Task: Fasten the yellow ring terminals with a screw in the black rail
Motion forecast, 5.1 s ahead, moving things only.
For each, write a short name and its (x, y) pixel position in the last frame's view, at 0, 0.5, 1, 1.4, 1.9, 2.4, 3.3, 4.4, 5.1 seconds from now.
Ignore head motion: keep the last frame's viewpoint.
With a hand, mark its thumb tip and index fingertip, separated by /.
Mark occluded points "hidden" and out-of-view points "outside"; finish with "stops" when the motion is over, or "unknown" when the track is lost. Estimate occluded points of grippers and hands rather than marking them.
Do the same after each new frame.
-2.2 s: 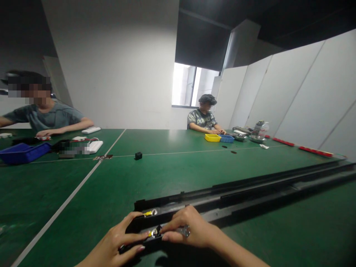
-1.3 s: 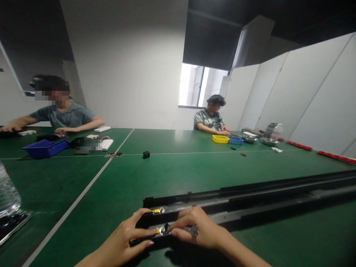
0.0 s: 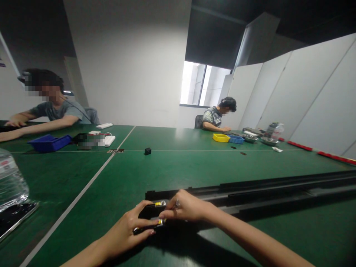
small silver wrench: (175, 205) (171, 210) (175, 200) (175, 201) (173, 204) (174, 207) (181, 204) (179, 210) (179, 214)
right hand: (159, 219)/(170, 222) (154, 216)/(168, 222) (161, 205)/(168, 214) (160, 206)/(169, 215) (157, 215)/(165, 221) (158, 215)/(167, 222) (168, 202)/(170, 215) (167, 221)/(165, 219) (165, 226)/(165, 221)

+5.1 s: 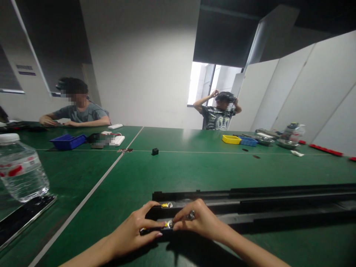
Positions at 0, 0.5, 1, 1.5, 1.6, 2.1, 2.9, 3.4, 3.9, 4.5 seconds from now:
small silver wrench: (186, 217) (186, 217) (185, 212) (185, 211) (185, 212) (186, 211) (186, 202) (183, 203) (184, 197) (176, 214)
right hand: (172, 229)/(172, 223) (172, 229)/(172, 225) (174, 219)/(173, 223) (175, 219)/(174, 223) (175, 219)/(174, 223) (174, 215)/(177, 224) (179, 199)/(181, 204) (190, 202)/(184, 199) (196, 199)/(183, 194) (183, 211)/(177, 214)

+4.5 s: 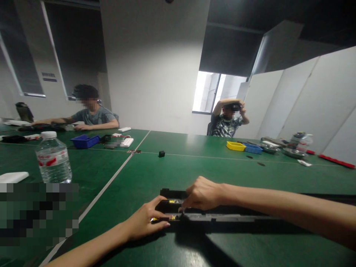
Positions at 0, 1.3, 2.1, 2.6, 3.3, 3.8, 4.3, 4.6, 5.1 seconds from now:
small silver wrench: (182, 208) (180, 212) (180, 214) (180, 215) (180, 216) (180, 216) hidden hidden hidden
right hand: (189, 205)/(183, 208) (187, 211)/(187, 213) (190, 214)/(189, 219) (191, 214)/(191, 219) (191, 214)/(190, 220) (187, 222)/(188, 227) (187, 227)/(188, 231) (185, 230)/(187, 231) (185, 232)/(185, 231)

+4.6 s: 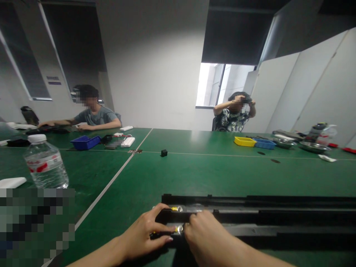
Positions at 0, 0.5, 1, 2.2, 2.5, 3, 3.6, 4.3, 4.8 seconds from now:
right hand: (191, 248)/(193, 247) (190, 249)/(191, 247) (195, 239)/(194, 243) (196, 221)/(190, 227) (196, 220)/(189, 224) (189, 223)/(188, 222) (190, 225)/(195, 226) (192, 225)/(196, 232) (195, 240)/(197, 243)

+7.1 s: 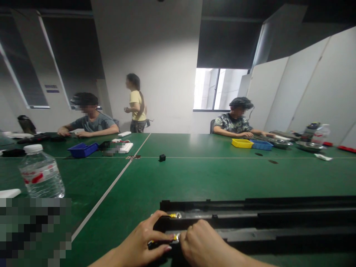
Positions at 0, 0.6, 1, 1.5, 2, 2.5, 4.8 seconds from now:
left hand: (166, 249)/(176, 242) (166, 249)/(176, 244) (167, 248)/(176, 245) (169, 250)/(176, 243) (168, 250)/(177, 243) (169, 249)/(177, 245) (66, 226)/(60, 212)
right hand: (182, 245)/(187, 251) (179, 240)/(184, 247) (178, 237)/(184, 245) (175, 237)/(185, 244) (177, 238)/(185, 246) (176, 237)/(183, 245) (192, 251)/(183, 252)

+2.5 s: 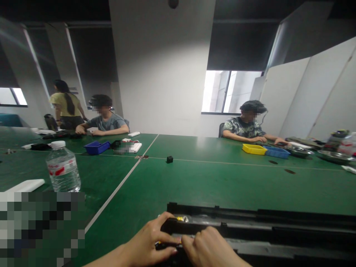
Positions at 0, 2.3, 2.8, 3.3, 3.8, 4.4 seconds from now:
left hand: (175, 252)/(183, 249) (82, 216)/(78, 203) (163, 255)/(174, 239) (172, 254)/(178, 244) (173, 254)/(182, 246) (172, 255)/(182, 246)
right hand: (183, 241)/(190, 249) (199, 256)/(190, 256) (196, 252)/(191, 253) (198, 247)/(199, 255) (194, 252)/(202, 244) (201, 240)/(203, 242)

